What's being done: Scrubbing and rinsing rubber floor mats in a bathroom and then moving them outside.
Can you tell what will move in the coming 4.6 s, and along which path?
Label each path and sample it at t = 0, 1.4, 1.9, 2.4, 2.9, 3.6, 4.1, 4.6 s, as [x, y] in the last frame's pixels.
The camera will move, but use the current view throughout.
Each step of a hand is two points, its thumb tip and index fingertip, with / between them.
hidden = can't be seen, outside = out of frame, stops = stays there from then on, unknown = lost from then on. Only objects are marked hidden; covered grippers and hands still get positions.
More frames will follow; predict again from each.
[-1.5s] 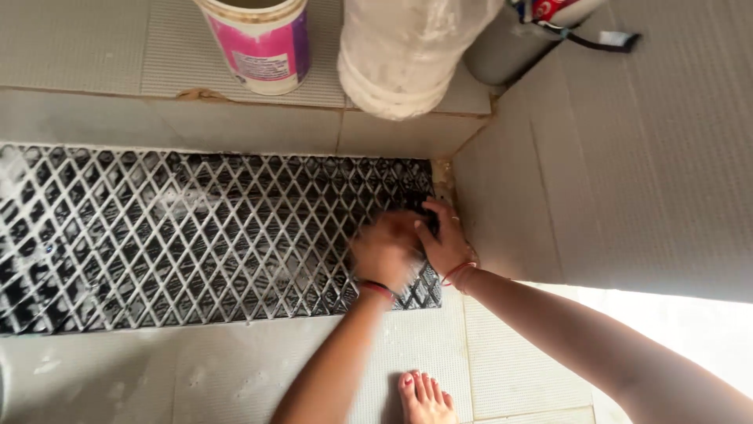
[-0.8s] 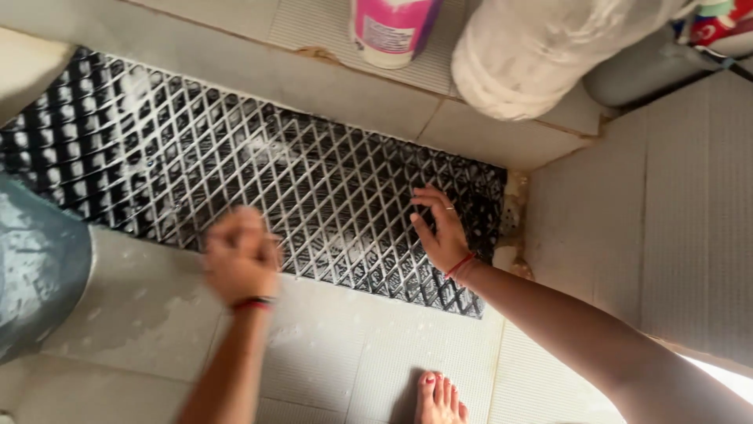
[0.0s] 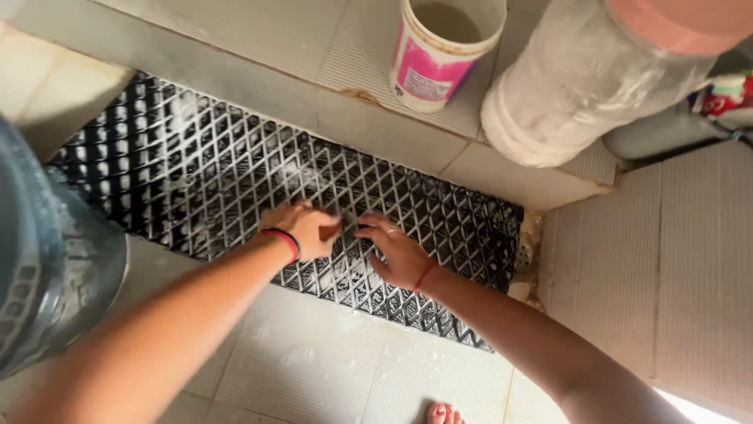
black rubber mat: [294, 206] [319, 208] [319, 212] [281, 206] stops
oval scrub brush: [282, 217] [364, 282] [347, 245] [295, 211] [203, 238] [254, 125] [292, 206] [273, 267]
left hand: [328, 244]/[337, 212] [209, 217]/[213, 233] [215, 224]/[223, 234] [211, 251]/[205, 272] [213, 266]/[185, 199] [219, 267]/[193, 204] [208, 263]/[183, 198] [263, 240]/[269, 207]
right hand: [371, 254]/[357, 232] [365, 284]/[373, 279] [344, 249]/[363, 247] [298, 220]/[315, 193] [201, 257]/[191, 233] [240, 145]/[260, 145] [284, 227]/[288, 210] [281, 287]/[283, 257]

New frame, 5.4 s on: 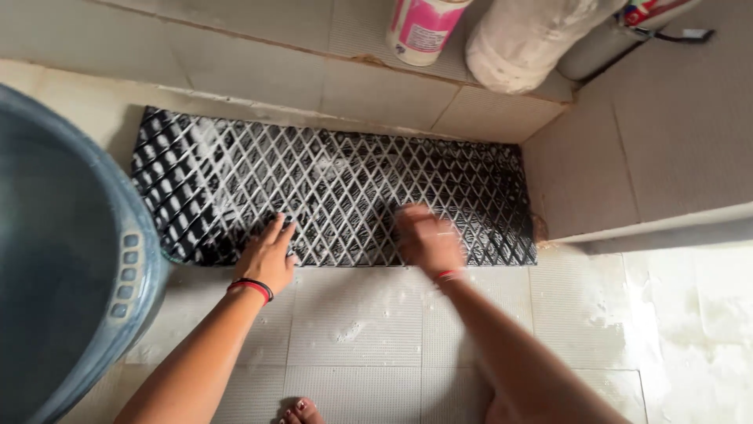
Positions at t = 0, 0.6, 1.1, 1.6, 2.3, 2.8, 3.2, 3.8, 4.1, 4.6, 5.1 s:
oval scrub brush: [414, 226] [304, 257] [460, 220] [373, 223] [320, 242] [329, 234] [344, 288] stops
white and pink plastic tub: [425, 28] [425, 28] [425, 28] [425, 28] [425, 28] [425, 28] [425, 28] outside [443, 20] [422, 224] [424, 198]
left hand: [294, 254]/[290, 222] [280, 259]/[286, 224] [284, 263]/[289, 231] [260, 262]/[282, 237] [275, 251]/[275, 226] [345, 259]/[303, 193] [319, 217]/[308, 212] [394, 55]/[396, 52] [376, 67]/[375, 67] [335, 171]/[352, 186] [305, 185]/[306, 182]
right hand: [406, 232]/[406, 220] [310, 278]/[305, 249] [440, 225]/[460, 201] [367, 237]/[371, 214] [304, 231]/[317, 210] [351, 214]/[326, 223] [335, 233]/[335, 232] [420, 51]/outside [437, 67]/[436, 66] [374, 208]/[382, 201] [396, 223]/[414, 201]

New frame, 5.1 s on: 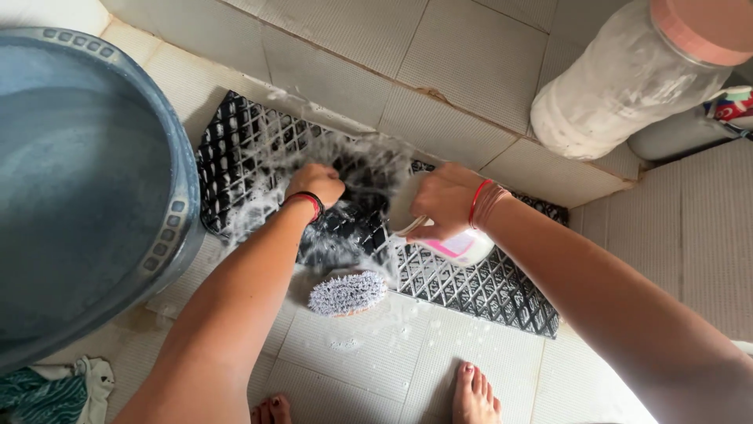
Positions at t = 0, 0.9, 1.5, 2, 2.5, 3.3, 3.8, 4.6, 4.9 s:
white and pink plastic tub: [441, 224] [393, 193] [108, 91] [90, 216] [85, 208] [339, 248] [269, 277] [255, 252] [234, 220]
left hand: [339, 183]/[341, 181] [329, 188]/[334, 183] [119, 120]/[118, 112] [62, 190]/[60, 212] [130, 225]/[111, 221] [376, 225]/[350, 217] [311, 258]/[291, 252] [278, 185]/[272, 186] [193, 146]/[210, 165]
right hand: [407, 240]/[432, 225] [382, 204]/[380, 194] [153, 127]/[83, 34] [119, 244]/[102, 188] [134, 169]/[127, 159] [345, 119]/[335, 144] [251, 187]/[242, 187] [257, 177]/[246, 171] [275, 180]/[274, 177]

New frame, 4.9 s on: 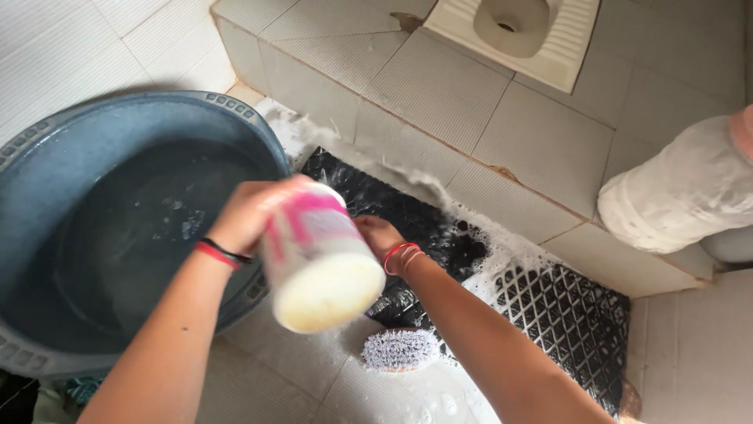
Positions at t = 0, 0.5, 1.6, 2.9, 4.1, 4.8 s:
black rubber mat: [453, 269] [453, 269] [453, 269] [453, 269] [429, 264] [416, 235]
white and pink plastic tub: [320, 259] [234, 219] [209, 210] [418, 275] [491, 345] [595, 281]
left hand: [305, 192]/[308, 208] [184, 203]/[202, 229] [242, 244]/[229, 227] [411, 323]/[404, 311] [398, 270]/[397, 271] [389, 108]/[386, 115]
right hand: [348, 226]/[345, 223] [367, 325]/[373, 305] [370, 296]/[373, 288] [420, 323]/[436, 304] [473, 359]/[507, 354] [547, 278]/[587, 246]

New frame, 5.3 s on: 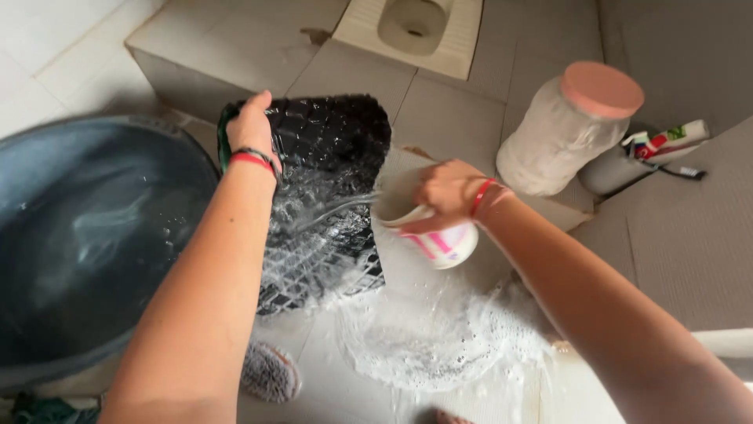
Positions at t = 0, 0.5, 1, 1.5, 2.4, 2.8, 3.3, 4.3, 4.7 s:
black rubber mat: [324, 194] [319, 203] [321, 197] [325, 200] [324, 210] [321, 219] [314, 212] stops
white and pink plastic tub: [429, 221] [401, 212] [466, 251] [419, 238] [464, 250] [430, 234] [252, 167] [170, 275] [128, 220]
left hand: [265, 91]/[261, 102] [262, 95]/[260, 104] [262, 97]/[260, 107] [266, 100]/[263, 108] [284, 147]/[281, 155] [308, 211]/[262, 231] [199, 149]/[211, 160] [132, 261]/[136, 266] [136, 197]/[144, 192]
right hand: [406, 237]/[439, 213] [362, 225]/[374, 202] [422, 253]/[443, 236] [387, 252]/[396, 230] [433, 249]/[446, 229] [411, 219]/[421, 207] [278, 122]/[279, 139] [141, 273]/[181, 256] [108, 241]/[144, 220]

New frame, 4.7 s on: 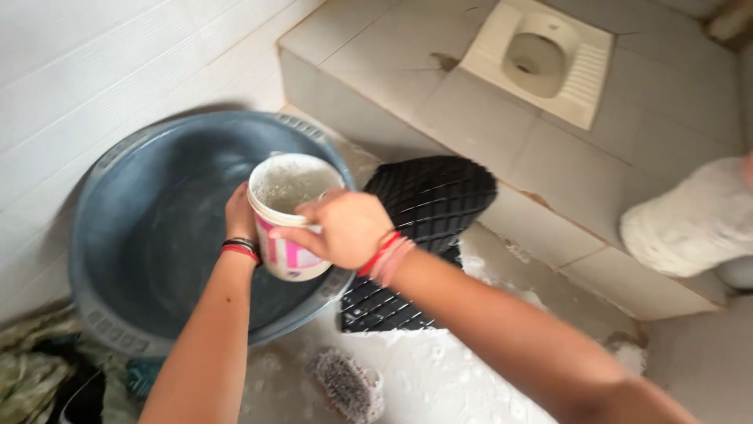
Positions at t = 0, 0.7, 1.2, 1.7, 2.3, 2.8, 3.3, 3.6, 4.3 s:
black rubber mat: [421, 224] [421, 224] [421, 224] [421, 224] [450, 230] [519, 184] [505, 172] [510, 178] [513, 185]
white and pink plastic tub: [294, 218] [533, 259] [561, 263] [551, 270] [593, 261] [673, 260] [581, 239] [607, 307] [605, 262]
left hand: [264, 186]/[269, 182] [463, 214]/[462, 212] [410, 244]/[395, 257] [433, 271]/[408, 263] [457, 141]/[447, 146] [516, 91]/[504, 93] [497, 101]/[490, 100] [494, 102]/[485, 102] [501, 110]/[487, 104]
right hand: [280, 236]/[301, 219] [499, 259]/[518, 238] [524, 263]/[540, 247] [522, 266]/[544, 253] [577, 251]/[601, 243] [608, 236]/[637, 220] [566, 230]/[576, 215] [568, 289]/[580, 268] [578, 241]/[593, 241]

